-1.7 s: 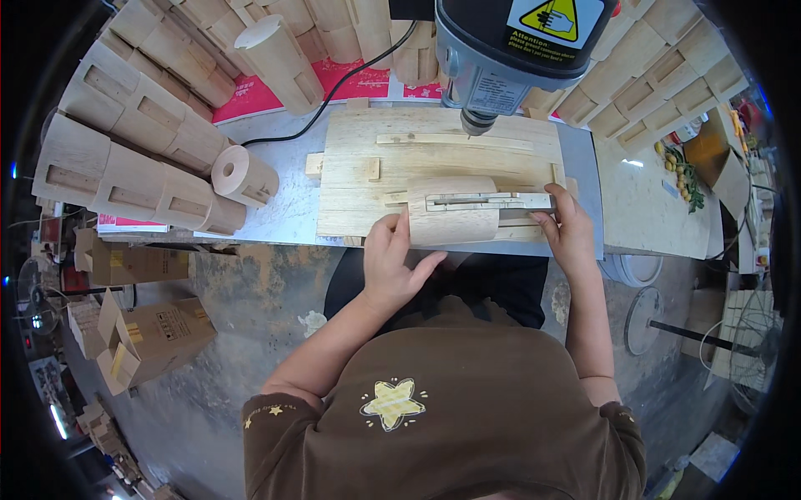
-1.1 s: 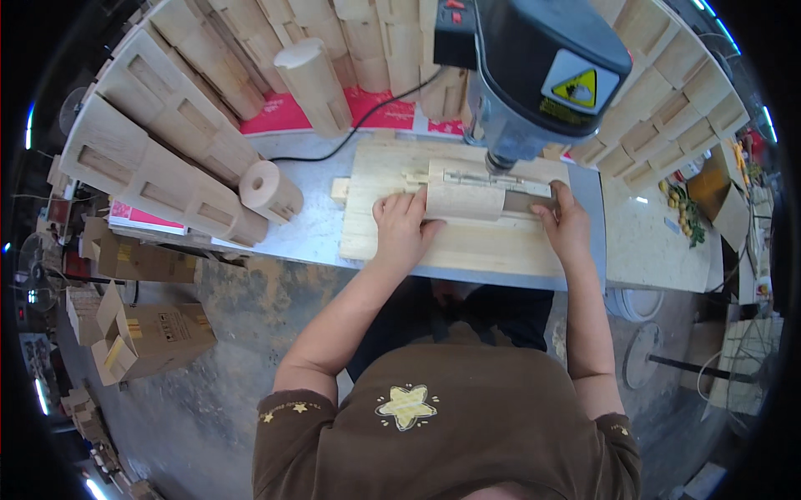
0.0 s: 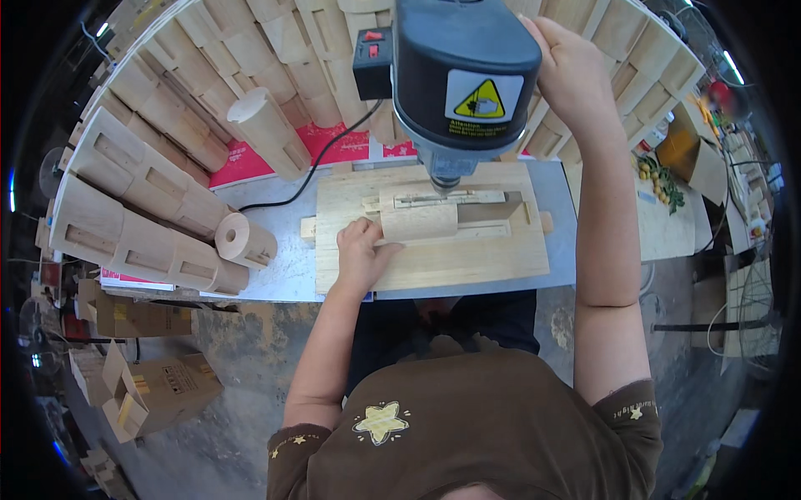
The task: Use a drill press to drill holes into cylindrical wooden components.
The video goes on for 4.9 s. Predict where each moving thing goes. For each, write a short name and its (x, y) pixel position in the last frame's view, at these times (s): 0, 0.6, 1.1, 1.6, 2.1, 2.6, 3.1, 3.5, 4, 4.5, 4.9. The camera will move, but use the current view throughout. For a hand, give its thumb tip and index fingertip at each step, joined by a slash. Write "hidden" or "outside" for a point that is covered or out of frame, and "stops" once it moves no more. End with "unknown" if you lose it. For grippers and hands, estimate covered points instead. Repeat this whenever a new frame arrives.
slotted wooden cylinder: (419, 212) (415, 216) (418, 214) (449, 211) (447, 215) (435, 216) (443, 212) (409, 236) (368, 253) (380, 247) (447, 234)
wooden drilling jig: (466, 211) (463, 214) (464, 211) (494, 209) (490, 209) (481, 209) (488, 208) (470, 229) (449, 243) (454, 243) (490, 229)
drill press feed lever with red knob: (536, 50) (522, 169) (523, 175) (548, 72) (519, 177) (558, 137) (545, 63) stops
left hand: (397, 249)/(391, 222) (393, 247)/(389, 227) (399, 247)/(392, 220) (424, 244)/(416, 222) (421, 246)/(415, 215) (415, 246)/(408, 228) (425, 238)/(417, 221) (392, 263)/(378, 251) (344, 238)/(336, 261) (356, 232)/(353, 256) (430, 261)/(416, 243)
right hand: (523, 24)/(527, 33) (524, 205)/(519, 199) (515, 202)/(517, 196) (540, 34)/(537, 44) (507, 211)/(505, 204) (528, 123)/(533, 136) (526, 116)/(516, 97) (506, 222)/(501, 206) (493, 229)/(488, 210) (495, 229)/(491, 210) (500, 229)/(496, 209)

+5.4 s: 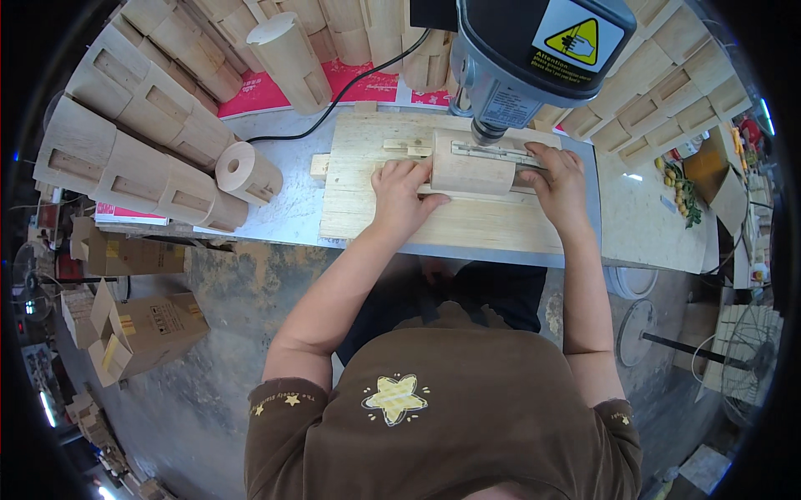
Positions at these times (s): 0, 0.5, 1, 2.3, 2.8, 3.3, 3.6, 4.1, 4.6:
slotted wooden cylinder: (474, 164) (444, 164) (446, 164) (479, 167) (477, 169) (477, 169) (473, 166) (476, 167) (348, 224)
wooden drilling jig: (517, 171) (494, 171) (496, 173) (527, 176) (525, 178) (524, 177) (521, 174) (524, 176) (457, 224)
drill press feed lever with red knob: (631, 33) (631, 33) (629, 39) (625, 39) (584, 132) (565, 143) (607, 59) (626, 32) (626, 32)
left hand: (443, 200)/(434, 164) (414, 199)/(409, 169) (413, 199)/(413, 164) (440, 199)/(440, 164) (441, 201)/(441, 165) (440, 201)/(441, 163) (439, 197)/(438, 168) (446, 195)/(441, 173) (322, 254)/(314, 232)
right hand: (526, 174)/(531, 151) (521, 162)/(536, 129) outside/(595, 1) (622, 1)/(613, 20) (593, 159)/(586, 154) (553, 178)/(550, 162) (626, 24)/(614, 27) (548, 168)/(552, 152) (516, 220)/(514, 198)

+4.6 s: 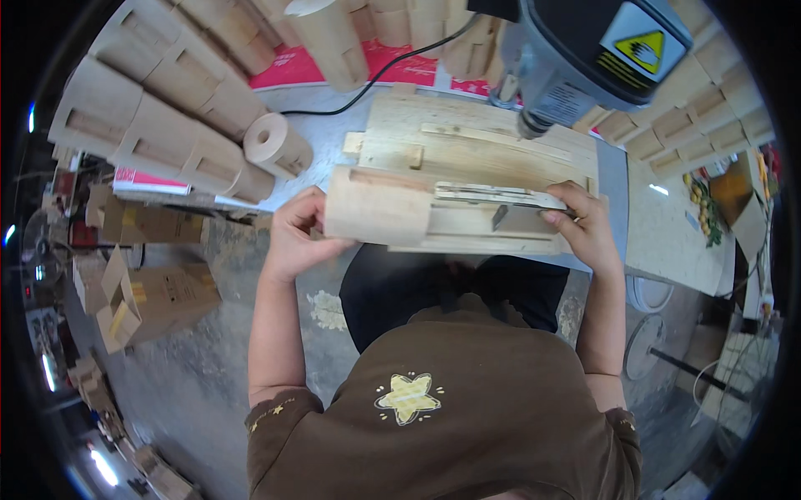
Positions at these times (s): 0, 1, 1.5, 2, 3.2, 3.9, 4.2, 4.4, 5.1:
slotted wooden cylinder: (379, 206) (473, 197) (507, 158) (484, 155) (484, 156) (513, 160) stops
wooden drilling jig: (488, 216) (522, 207) (550, 174) (531, 169) (530, 169) (556, 175) stops
drill press feed lever with red knob: (668, 45) (668, 45) (668, 45) (668, 45) (601, 146) (659, 48) (642, 119) (620, 145) (644, 110)
left hand: (349, 235)/(343, 211) (456, 214)/(446, 192) (471, 197)/(466, 153) (451, 187)/(448, 145) (449, 187)/(448, 153) (478, 190)/(475, 150) stops
right hand: (547, 218)/(547, 196) (548, 212)/(550, 190) (567, 180)/(577, 158) (571, 159)/(591, 124) (585, 179)/(587, 161) (654, 1)/(644, 22) (665, 112)/(656, 116) (621, 183)/(618, 173) (675, 100)/(656, 91)

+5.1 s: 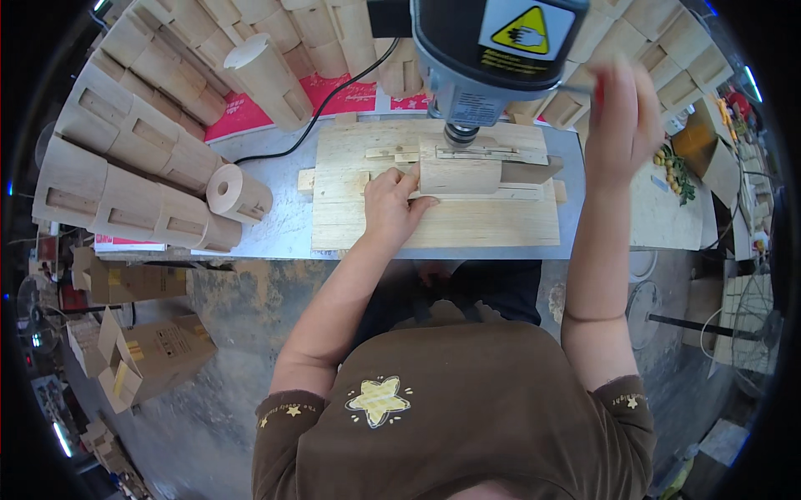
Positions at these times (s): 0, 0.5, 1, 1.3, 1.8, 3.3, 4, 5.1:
slotted wooden cylinder: (459, 166) (464, 165) (308, 202) (201, 178) (202, 170) stops
slotted wooden cylinder: (259, 66) (259, 66) (259, 66) (259, 66) (259, 66) (332, 186) (386, 231) (418, 235)
wooden drilling jig: (508, 171) (510, 170) (446, 214) (430, 222) (425, 222) (466, 229) (467, 229) (471, 239)
drill press feed lever with red knob: (581, 89) (596, 14) stops
left hand: (434, 202)/(427, 164) (439, 195)/(430, 168) (295, 222)/(274, 196) (221, 186)/(196, 168) (216, 174)/(194, 156) (317, 201)/(313, 164) (376, 222)/(377, 206) (398, 270)/(385, 240)
right hand: (607, 70)/(586, 67) (551, 107)/(543, 94) (499, 214)/(495, 193) (478, 218)/(474, 199) (473, 219)/(471, 198) (513, 230)/(512, 205) (511, 223)/(508, 199) (495, 243)/(490, 218)

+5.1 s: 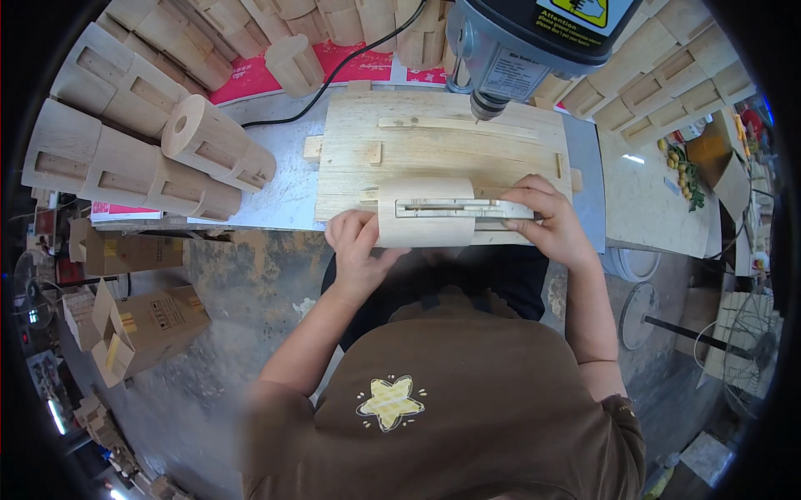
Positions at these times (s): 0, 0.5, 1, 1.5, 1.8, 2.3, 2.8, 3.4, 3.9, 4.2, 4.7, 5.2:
slotted wooden cylinder: (425, 214) (427, 227) (420, 232) (451, 206) (464, 158) (445, 142) (446, 143) (445, 143) (444, 143) (459, 144) (476, 143) (478, 145)
wooden drilling jig: (482, 221) (484, 231) (477, 237) (507, 214) (513, 170) (496, 150) (498, 150) (498, 151) (496, 150) (511, 151) (527, 152) (527, 152)
drill press feed lever with red knob: hidden hidden (627, 5) (627, 5) (627, 5) (627, 5) (627, 5) (593, 99) (562, 115) (611, 44) (609, 80) (564, 117)
left hand: (403, 249)/(390, 216) (396, 262)/(390, 235) (389, 265)/(391, 237) (417, 241)/(413, 207) (424, 195)/(420, 157) (410, 180)/(405, 141) (408, 181)/(405, 145) (408, 177)/(408, 148) (407, 177)/(408, 147) (423, 177)/(422, 148) (437, 180)/(434, 143) (436, 177)/(436, 144)
right hand: (507, 227)/(503, 200) (473, 178)/(449, 156) (456, 163)/(427, 131) (559, 209)/(555, 186) (540, 185)/(555, 167) (521, 163)/(546, 139) (654, 15)/(640, 11) (617, 108)/(611, 109) (548, 150)/(547, 138) (638, 9)/(624, 16) (643, 62)/(626, 65) (547, 152)/(547, 141)

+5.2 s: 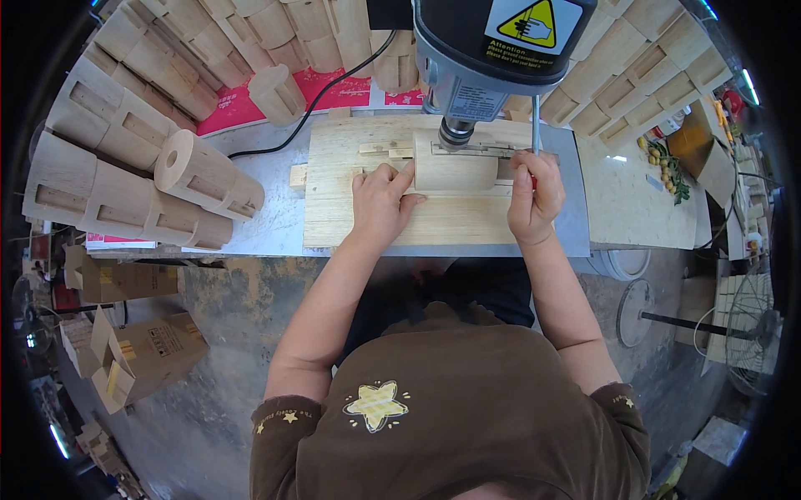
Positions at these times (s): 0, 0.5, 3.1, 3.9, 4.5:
slotted wooden cylinder: (456, 164) (458, 161) (416, 237) (428, 161) (425, 163)
wooden drilling jig: (503, 166) (507, 166) (473, 240) (479, 165) (476, 167)
drill press feed lever with red knob: (537, 129) (592, 19) hidden hidden (594, 13)
left hand: (417, 197)/(415, 166) (422, 198)/(417, 163) (387, 232)/(382, 239) (401, 202)/(392, 163) (400, 202)/(393, 165)
right hand: (520, 166)/(519, 156) outside (502, 241)/(501, 222) (495, 168)/(499, 141) outside

